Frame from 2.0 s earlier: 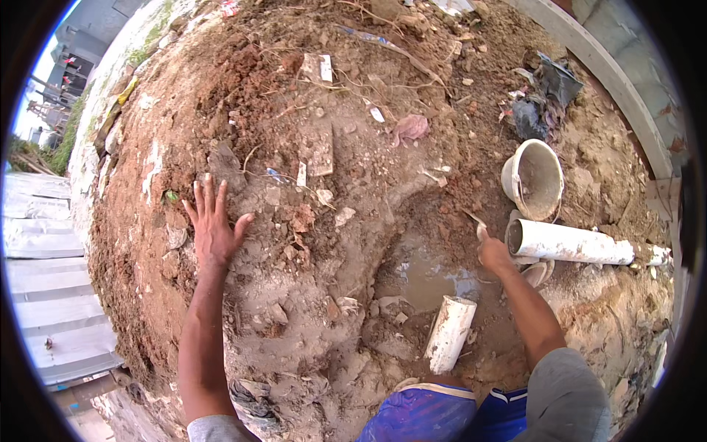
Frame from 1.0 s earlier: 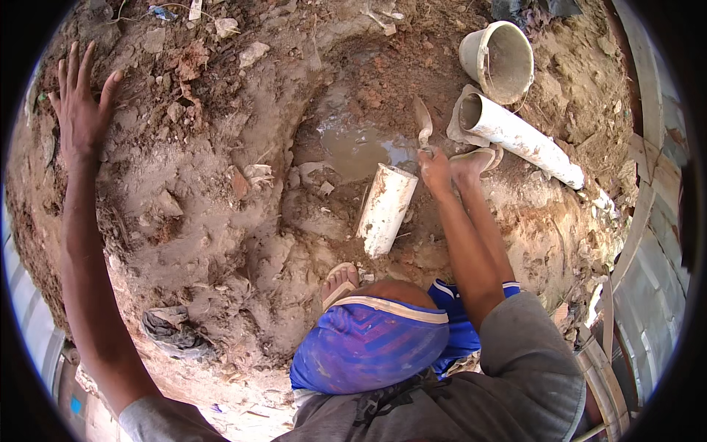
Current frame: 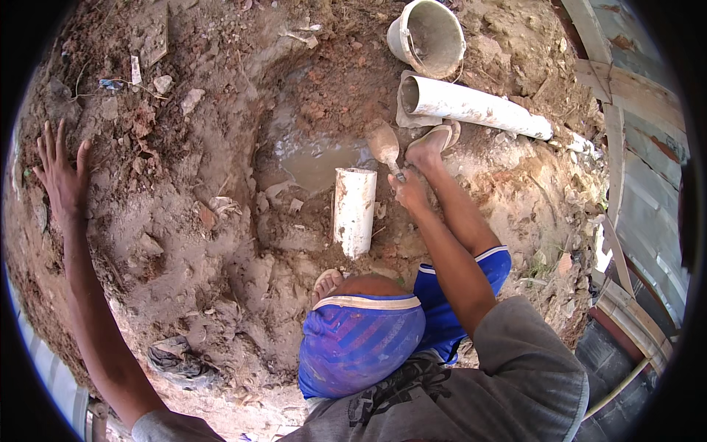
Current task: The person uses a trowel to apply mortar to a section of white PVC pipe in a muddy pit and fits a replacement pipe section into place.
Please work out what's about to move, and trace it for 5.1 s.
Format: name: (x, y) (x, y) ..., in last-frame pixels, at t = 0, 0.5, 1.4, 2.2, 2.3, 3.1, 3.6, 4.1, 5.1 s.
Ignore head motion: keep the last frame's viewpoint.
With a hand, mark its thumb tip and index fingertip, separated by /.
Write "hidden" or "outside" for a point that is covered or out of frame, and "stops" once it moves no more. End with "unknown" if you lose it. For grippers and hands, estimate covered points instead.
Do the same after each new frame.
metal hand trowel: (388, 151) (377, 145) (369, 127) (348, 115) (349, 115) (355, 115) (383, 14) (375, 1) (351, 101)
right hand: (389, 176)/(396, 177) (380, 173)/(388, 171) (375, 149)/(385, 147) (353, 135)/(358, 137) (354, 136)/(361, 137) (362, 137)/(364, 136) (400, 44)/(396, 43) (371, 23)/(375, 29) (363, 130)/(366, 122)

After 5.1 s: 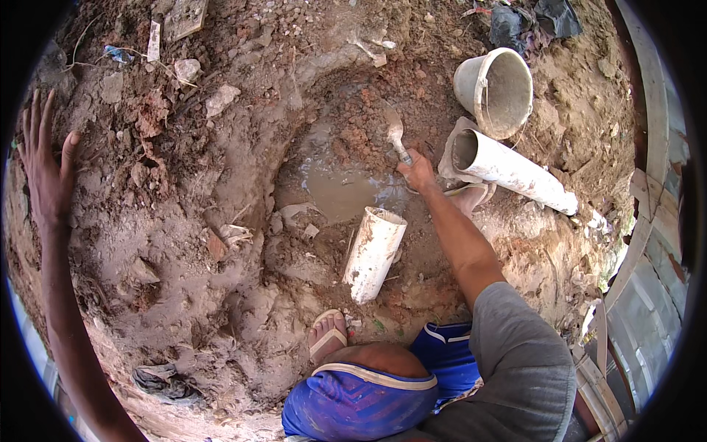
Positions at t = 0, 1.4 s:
metal hand trowel: (394, 130) (468, 33)
right hand: (399, 166)/(404, 157) (458, 67)/(460, 71)

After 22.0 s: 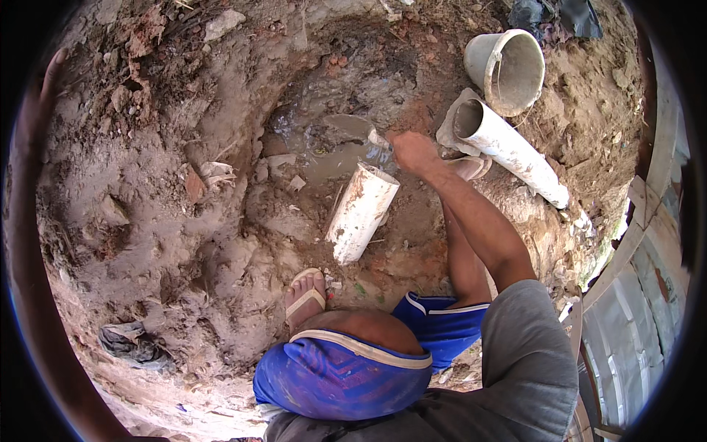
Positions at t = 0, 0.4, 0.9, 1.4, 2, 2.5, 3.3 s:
metal hand trowel: (366, 133) (420, 128) (359, 128) (321, 119) (457, 49) (431, 90) (448, 243)
right hand: (401, 156)/(397, 143) (441, 132)/(440, 128) (390, 126)/(375, 120) (357, 131)/(343, 116) (482, 79)/(476, 73) (432, 125)/(436, 125) (438, 286)/(445, 272)

